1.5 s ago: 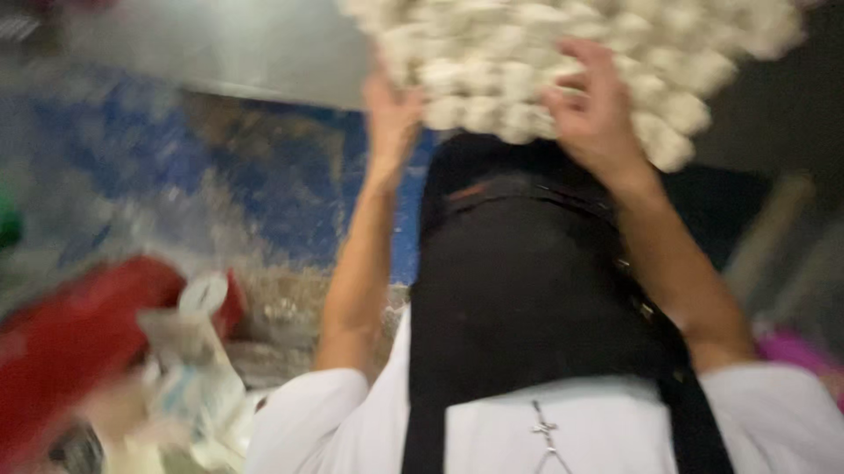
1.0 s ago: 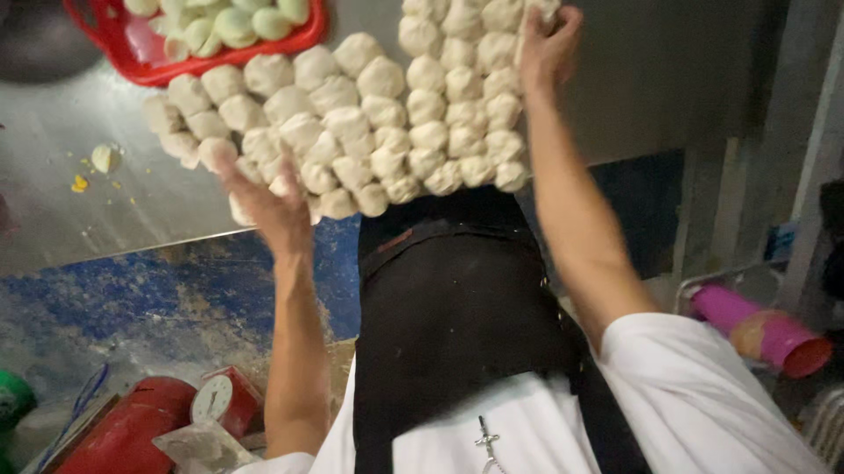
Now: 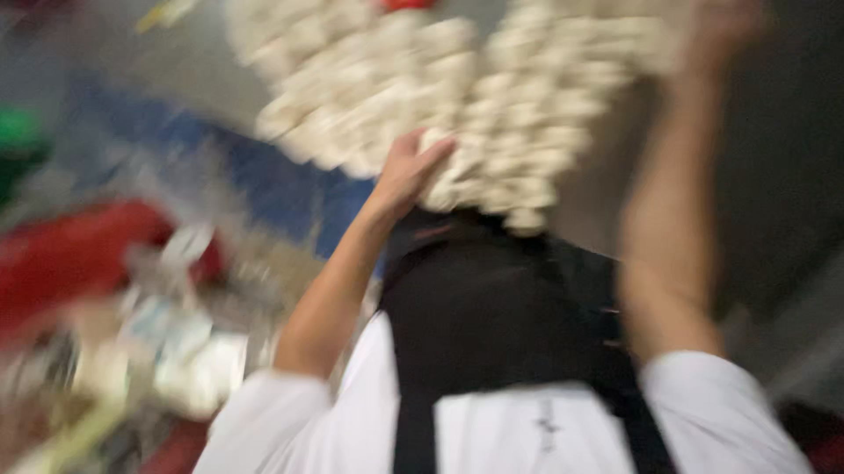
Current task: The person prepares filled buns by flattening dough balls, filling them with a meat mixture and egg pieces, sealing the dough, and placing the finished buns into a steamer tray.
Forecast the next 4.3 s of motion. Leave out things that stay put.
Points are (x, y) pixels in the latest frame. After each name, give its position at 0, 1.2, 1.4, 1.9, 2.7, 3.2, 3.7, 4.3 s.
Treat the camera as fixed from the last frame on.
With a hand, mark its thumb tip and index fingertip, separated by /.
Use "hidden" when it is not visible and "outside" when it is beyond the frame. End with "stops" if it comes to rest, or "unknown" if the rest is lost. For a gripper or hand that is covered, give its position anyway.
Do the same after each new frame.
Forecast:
dough ball made into a filled bun: (440, 155) (154, 59) outside outside outside outside (178, 43) outside
left hand: (451, 141)/(453, 141) (197, 63)/(226, 60) (217, 3)/outside (232, 9)/outside (128, 45)/(101, 8) (126, 77)/(132, 59) (205, 113)/(216, 105) (183, 29)/(210, 18)
right hand: (673, 10)/outside (192, 99)/(188, 27) (310, 74)/(318, 21) (441, 137)/(464, 105) (408, 92)/(421, 78) (335, 44)/(336, 26) (268, 67)/(271, 41) (184, 17)/outside

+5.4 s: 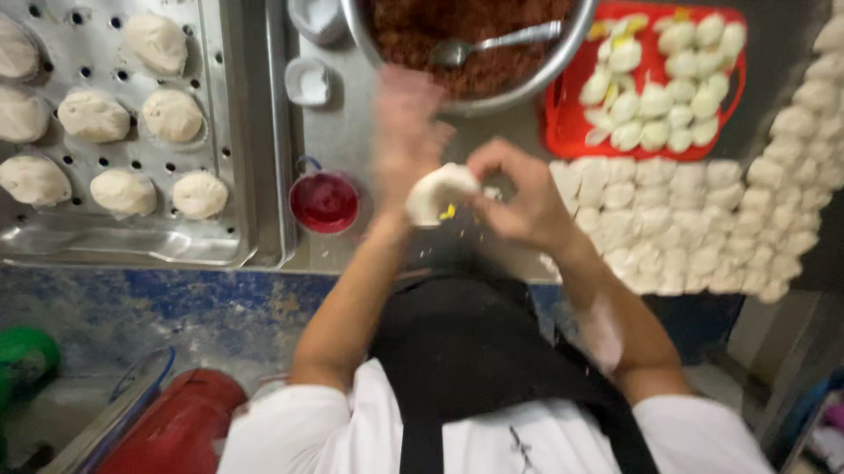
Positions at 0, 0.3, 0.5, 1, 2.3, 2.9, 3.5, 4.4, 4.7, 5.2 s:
dough ball made into a filled bun: (440, 192) (434, 200) (417, 180) (424, 169) (419, 121) (413, 114) (430, 117) (434, 102) (439, 42) (411, 135)
metal spoon: (491, 43) (484, 40) (478, 38) (449, 70) hidden outside (471, 91) (484, 71) (497, 77) (479, 101)
left hand: (378, 104)/(397, 67) (442, 220)/(441, 215) (425, 183)/(431, 179) (416, 166)/(425, 158) (409, 110)/(419, 104) (412, 98)/(421, 92) (409, 105)/(420, 95) (408, 92)/(421, 83) (397, 28)/(423, 15) (382, 116)/(393, 106)
right hand: (459, 199)/(462, 177) (523, 52)/(527, 36) (531, 42)/(544, 26) (470, 82)/(480, 76) outside (545, 34)/outside (494, 120)/(473, 96) (518, 96)/(503, 89) (523, 117)/(515, 87) (511, 115)/(494, 104)

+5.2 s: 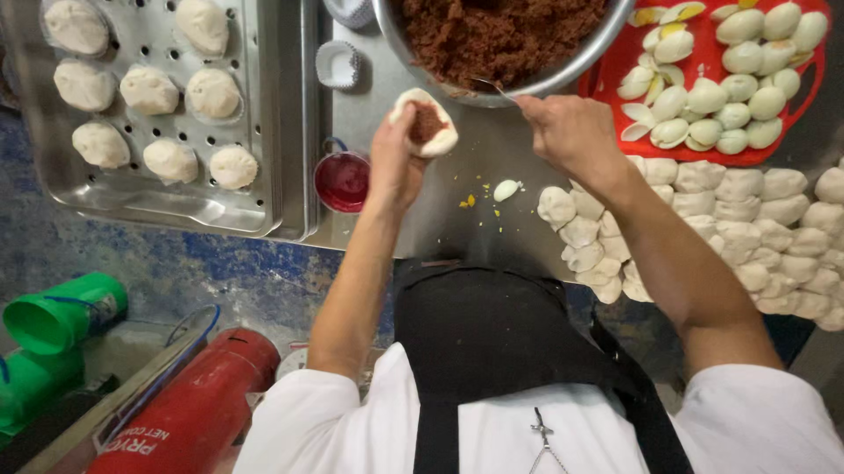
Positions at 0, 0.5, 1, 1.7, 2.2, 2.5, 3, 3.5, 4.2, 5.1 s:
dough ball made into a filled bun: (425, 124) (451, 83) (461, 88) (468, 69) (489, 82) (485, 115) (457, 165) (485, 177) (542, 204) (544, 185)
metal spoon: (504, 93) (482, 94) (517, 90) (523, 78) (573, 23) (580, 16) hidden hidden hidden (610, 96)
boiled egg piece: (505, 191) (505, 191) (505, 191) (505, 191) (505, 191) (505, 191) (526, 189) (550, 197) (547, 220) (539, 227)
left hand: (407, 106)/(421, 97) (427, 81)/(444, 66) (465, 77)/(455, 57) (465, 51)/(464, 37) (490, 58)/(496, 46) (481, 97)/(487, 81) (457, 162)/(461, 139) (484, 176)/(489, 153) (550, 208)/(558, 179) (532, 200)/(536, 146)
right hand: (537, 109)/(521, 96) (509, 143)/(500, 117) (541, 139)/(540, 101) (550, 124)/(544, 93) (588, 55)/(583, 49) (581, 39)/(590, 35) (536, 187)/(522, 166) (545, 195)/(551, 160) (555, 230)/(561, 209) (566, 231)/(578, 200)

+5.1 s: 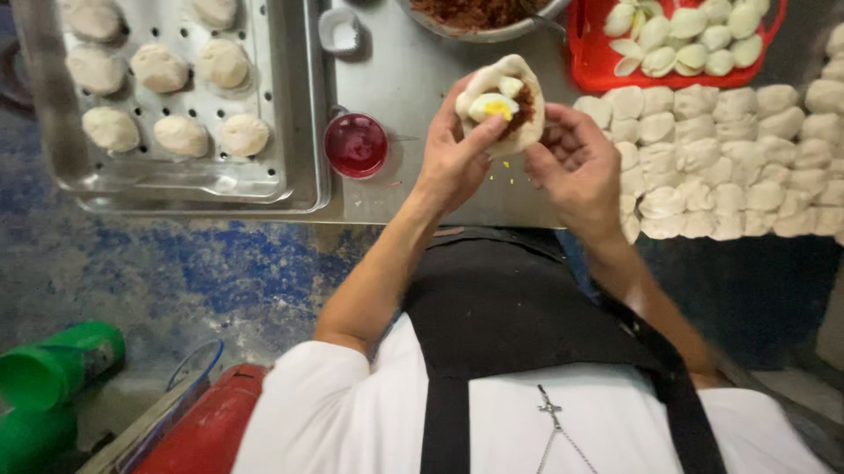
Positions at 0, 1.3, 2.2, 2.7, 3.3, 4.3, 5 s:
dough ball made into a filled bun: (504, 105) (596, 166) (539, 125) (440, 138) (420, 143) (464, 161) (467, 161)
left hand: (493, 119)/(491, 69) (599, 168)/(613, 140) (526, 137)/(526, 94) (422, 131)/(420, 116) (421, 172)/(410, 104) (448, 126)/(475, 135) (455, 131)/(462, 147)
right hand: (533, 147)/(540, 116) (605, 169)/(612, 156) (545, 140)/(554, 122) (455, 159)/(465, 123) (454, 151)/(443, 123) (484, 163)/(484, 150) (478, 171)/(482, 160)

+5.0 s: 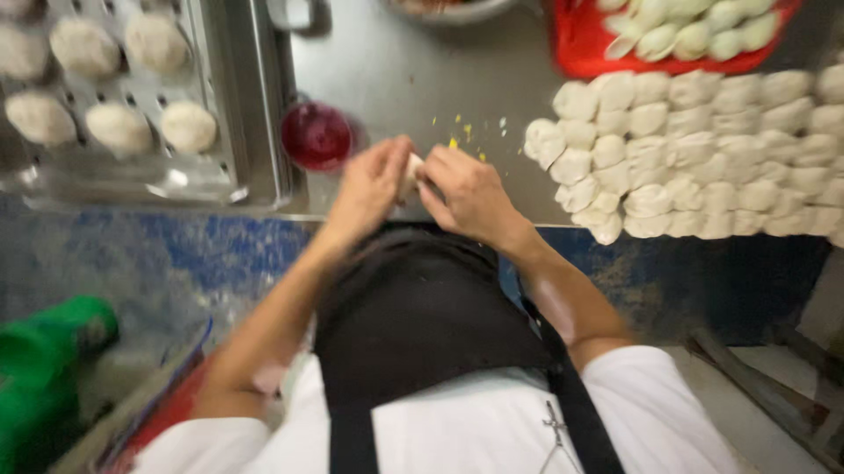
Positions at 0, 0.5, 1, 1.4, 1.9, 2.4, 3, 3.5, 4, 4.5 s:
dough ball made into a filled bun: (411, 174) (416, 146) (402, 148) (442, 114) (520, 45) (498, 70) (376, 52) outside outside hidden
white paper bun liner: hidden hidden hidden (508, 39) (508, 39) (484, 71) (341, 50) outside outside hidden
left hand: (398, 142)/(412, 155) (389, 117)/(424, 138) (371, 120)/(405, 136) (409, 73)/(456, 91) (448, 74)/(452, 77) (454, 16)/(498, 25) (344, 34)/(353, 5) outside outside outside
right hand: (421, 187)/(425, 175) outside unknown

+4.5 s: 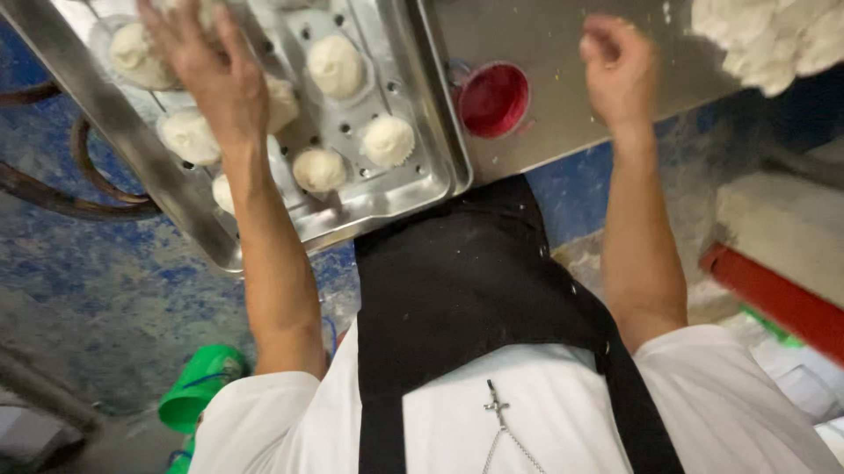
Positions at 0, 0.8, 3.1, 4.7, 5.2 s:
small red-tipped stick: hidden (631, 45) outside hidden hidden
left hand: (234, 15)/outside (419, 45)/(403, 17) (339, 148)/(330, 129) (347, 149)/(333, 128) (344, 142)/(332, 125)
right hand: (589, 45)/(588, 30) (608, 60)/(606, 52) outside unknown

